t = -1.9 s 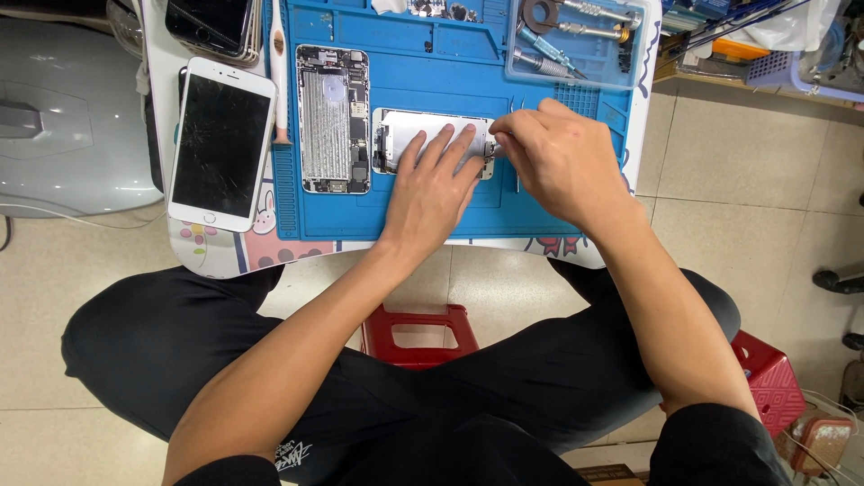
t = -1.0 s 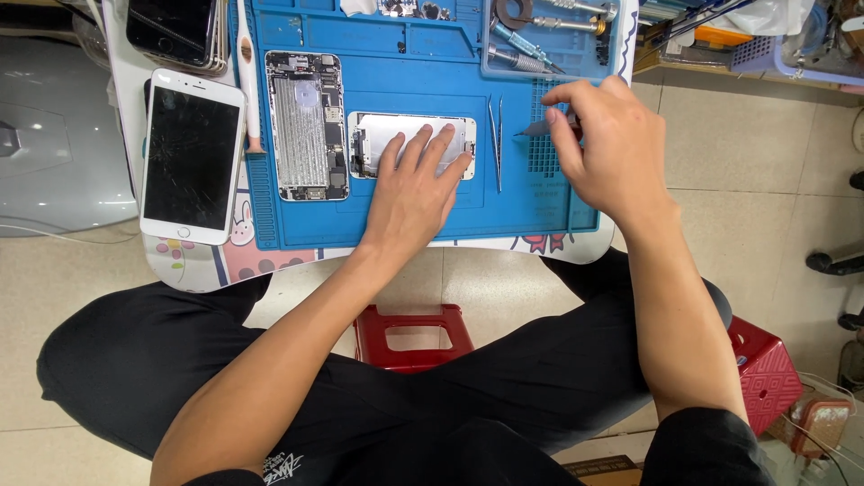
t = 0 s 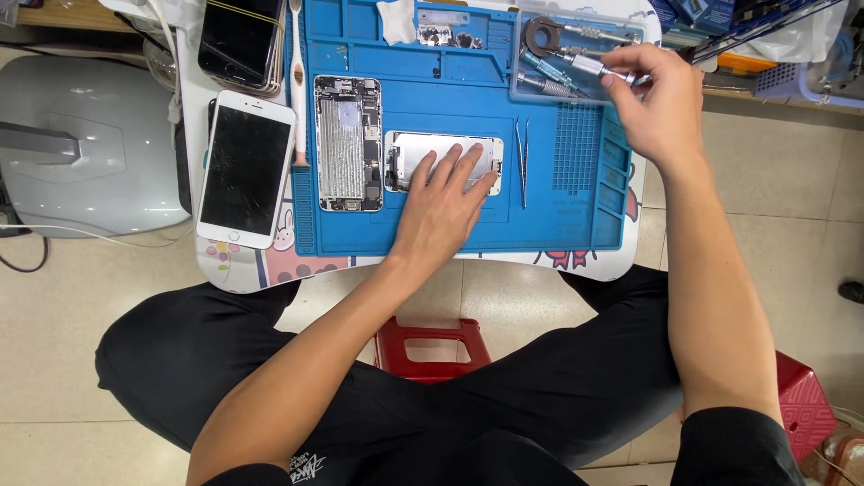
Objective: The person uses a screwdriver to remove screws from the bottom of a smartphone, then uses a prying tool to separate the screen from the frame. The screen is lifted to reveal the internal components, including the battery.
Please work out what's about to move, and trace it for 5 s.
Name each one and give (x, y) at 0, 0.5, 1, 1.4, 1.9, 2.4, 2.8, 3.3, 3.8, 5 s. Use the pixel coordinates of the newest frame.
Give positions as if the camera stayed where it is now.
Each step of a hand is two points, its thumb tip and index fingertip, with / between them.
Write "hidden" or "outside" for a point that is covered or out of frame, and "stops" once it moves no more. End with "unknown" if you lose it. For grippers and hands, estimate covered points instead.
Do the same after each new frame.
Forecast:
white iPhone with cracked screen: (246, 170) (246, 170) (246, 170) (251, 166) (242, 179) (459, 238) (504, 188) (475, 203) (494, 216) (491, 210)
curved metal tweezers: (522, 162) (522, 162) (522, 162) (523, 155) (546, 149) (552, 157) (552, 157) (552, 157) (552, 157) (543, 185)
left hand: (478, 198)/(493, 174) (469, 205)/(479, 177) (307, 225)/(202, 129) (276, 224)/(216, 147) (268, 234)/(206, 178) (426, 288)/(446, 231) (489, 188)/(453, 133) (515, 224)/(473, 183) (519, 242)/(508, 204) (509, 226)/(501, 199)
right hand: (609, 75)/(602, 61) (602, 86)/(599, 71) (534, 126)/(560, 133) (530, 177)/(544, 186) (553, 169)/(574, 178) (489, 226)/(486, 164) (528, 211)/(561, 210) (506, 241)/(506, 240) (549, 169)/(520, 179) (545, 163)/(551, 141)

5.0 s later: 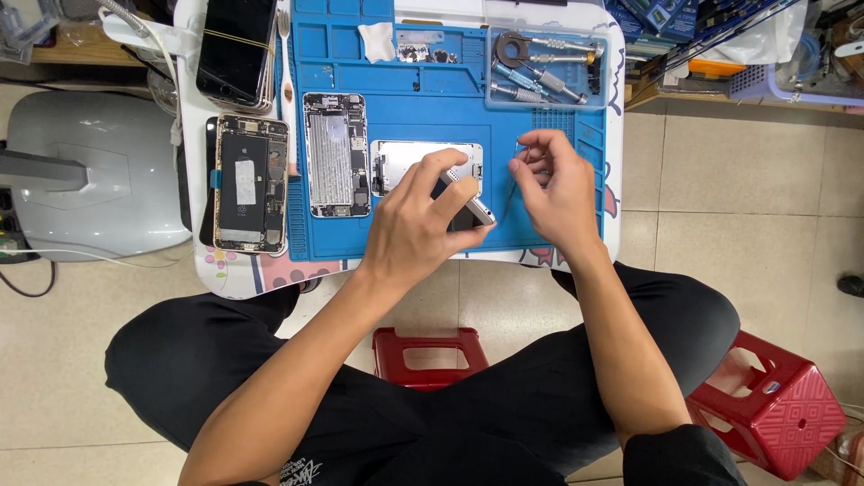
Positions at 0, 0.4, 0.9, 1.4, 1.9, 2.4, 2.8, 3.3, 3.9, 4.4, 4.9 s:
white iPhone with cracked screen: (463, 203) (466, 200) (466, 197) (469, 198) (466, 198) (467, 199) (466, 199) (470, 215) (471, 219) (479, 225) (480, 227)
curved metal tweezers: (517, 182) (551, 222) (532, 245) (539, 182) (524, 185) (509, 214) (513, 214) (512, 227) (521, 253) (515, 231) (513, 240)
left hand: (484, 220)/(471, 193) (487, 217)/(474, 188) (486, 217)/(470, 191) (484, 218)/(469, 191) (488, 220)/(470, 189) (490, 218)/(469, 190) (491, 217)/(469, 189) (498, 229)/(478, 212) (497, 237)/(479, 211) (494, 233)/(495, 221) (489, 231)/(497, 220)
right hand: (517, 162)/(521, 141) (548, 170)/(541, 131) (504, 181)/(497, 194) (538, 164)/(512, 155) (520, 191)/(487, 173) (514, 221)/(480, 205) (515, 221)/(480, 205) (517, 236)/(508, 245) (503, 237)/(504, 255) (513, 240)/(503, 224) (511, 245)/(487, 238)

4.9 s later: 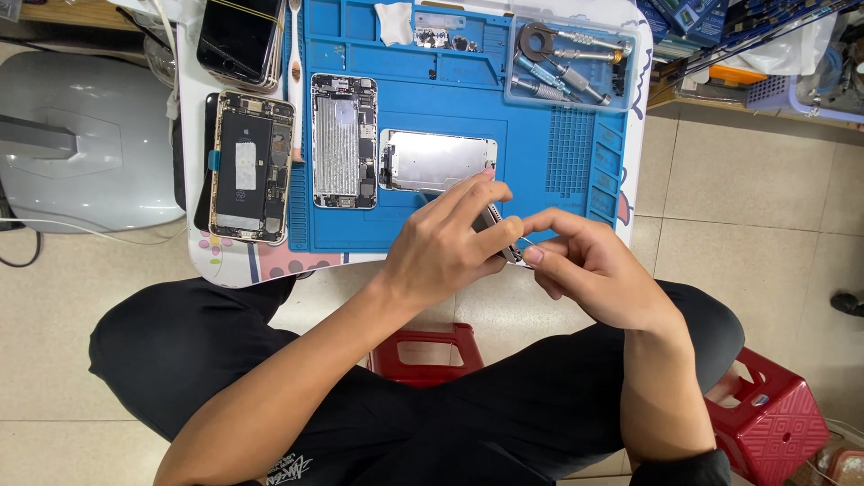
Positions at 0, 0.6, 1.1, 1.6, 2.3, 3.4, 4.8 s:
white iPhone with cracked screen: (495, 231) (484, 214) (479, 208) (471, 212) (463, 220) (501, 242) (509, 249)
curved metal tweezers: (531, 248) (526, 240) (518, 236) (530, 265) (520, 272) (525, 229) (535, 228)
left hand: (503, 235)/(515, 226) (502, 234)/(494, 210) (500, 232)/(480, 205) (504, 228)/(464, 190) (494, 247)/(447, 196) (506, 256)/(499, 222) (510, 253)/(514, 225)
right hand: (528, 254)/(504, 244) (530, 246)/(504, 231) (518, 240)/(501, 236) (505, 231)/(514, 249) (496, 243)/(509, 262) (519, 242)/(522, 262) (524, 238)/(526, 253)

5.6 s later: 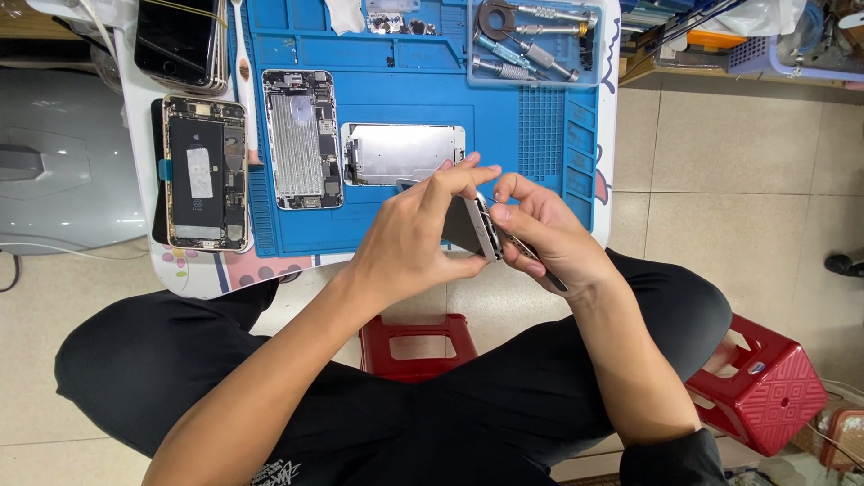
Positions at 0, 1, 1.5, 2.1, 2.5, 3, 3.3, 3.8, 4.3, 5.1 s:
white iPhone with cracked screen: (474, 225) (463, 224) (466, 230) (462, 222) (459, 215) (457, 215) (455, 213) (459, 217) (457, 216) (464, 211)
curved metal tweezers: (535, 259) (519, 241) (500, 243) (495, 237) (502, 226) (501, 226) (497, 224) (492, 231) (487, 227) (506, 227)
left hand: (484, 255)/(471, 201) (475, 254)/(458, 198) (475, 255)/(461, 211) (486, 252)/(454, 206) (484, 237)/(468, 218) (479, 240)/(469, 215) (477, 241)/(474, 216) (483, 247)/(480, 221) (482, 248)/(471, 224) (490, 239)/(463, 172)
right hand: (494, 209)/(499, 199) (488, 228)/(469, 237) (490, 236)/(480, 242) (482, 230)/(493, 257) (486, 217)/(495, 251) (486, 218)/(486, 246) (484, 221)/(486, 246) (490, 230)/(492, 253) (488, 227)/(485, 247) (496, 217)/(490, 238)

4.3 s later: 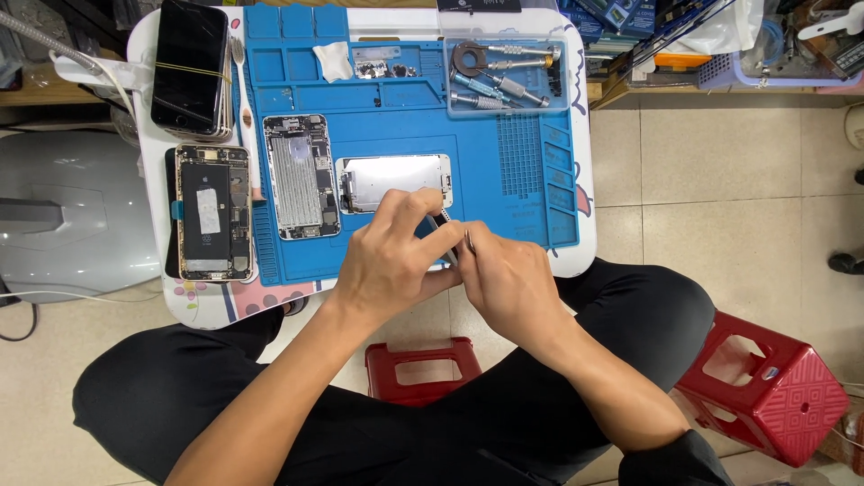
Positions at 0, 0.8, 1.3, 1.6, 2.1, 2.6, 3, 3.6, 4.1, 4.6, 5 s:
white iPhone with cracked screen: (440, 234) (446, 229) (462, 230) (465, 218) (439, 218) (421, 213) (411, 214) (411, 213) (403, 216) stops
curved metal tweezers: (468, 242) (486, 240) (502, 243) (523, 231) (518, 236) (494, 289) (484, 302) (483, 304) (478, 310) stops
left hand: (467, 262)/(454, 240) (473, 253)/(442, 193) (483, 261)/(456, 217) (466, 252)/(461, 178) (397, 254)/(379, 169) (343, 193)/(344, 167) (324, 175)/(315, 153) (318, 171)/(306, 150) (318, 169)/(314, 144) (318, 166)/(313, 143) (312, 162)/(301, 131)
right hand: (469, 241)/(468, 260) (476, 232)/(473, 253) (490, 229)/(485, 250) (512, 217)/(503, 246) (506, 226)/(506, 249) (497, 232)/(489, 249) (482, 243)/(481, 261) (481, 243)/(480, 262) (473, 250)/(469, 266) (469, 252)/(471, 271) (465, 255)/(467, 274)

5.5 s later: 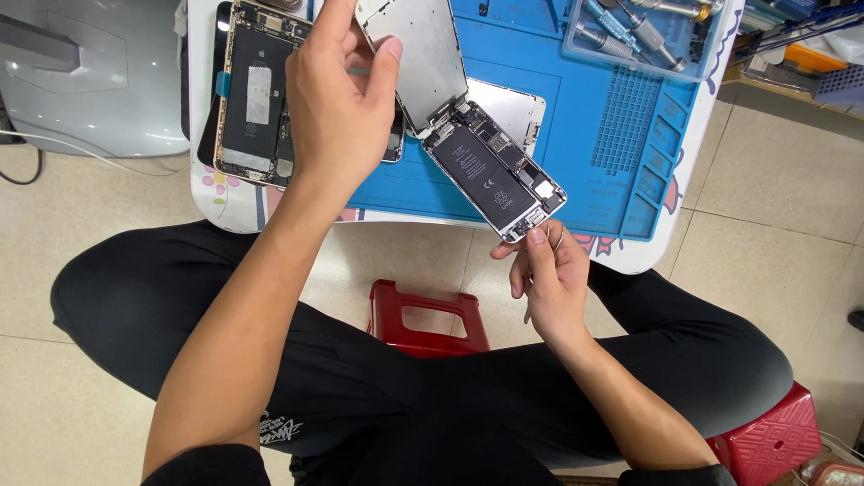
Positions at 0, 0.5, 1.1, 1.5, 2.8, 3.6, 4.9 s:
curved metal tweezers: (531, 300) (532, 298) (531, 300) (530, 303) (556, 246) stops
left hand: (389, 45)/outside (395, 51)/outside (403, 55)/(397, 14) (406, 56)/(398, 22) (410, 52)/(398, 20) (410, 50)/(400, 26) (428, 64)/(427, 38)
right hand: (535, 230)/(531, 253) (539, 230)/(531, 254) (537, 231)/(529, 254) (535, 232)/(527, 253) (536, 232)/(529, 258) (534, 232)/(528, 258) (530, 225)/(527, 217)

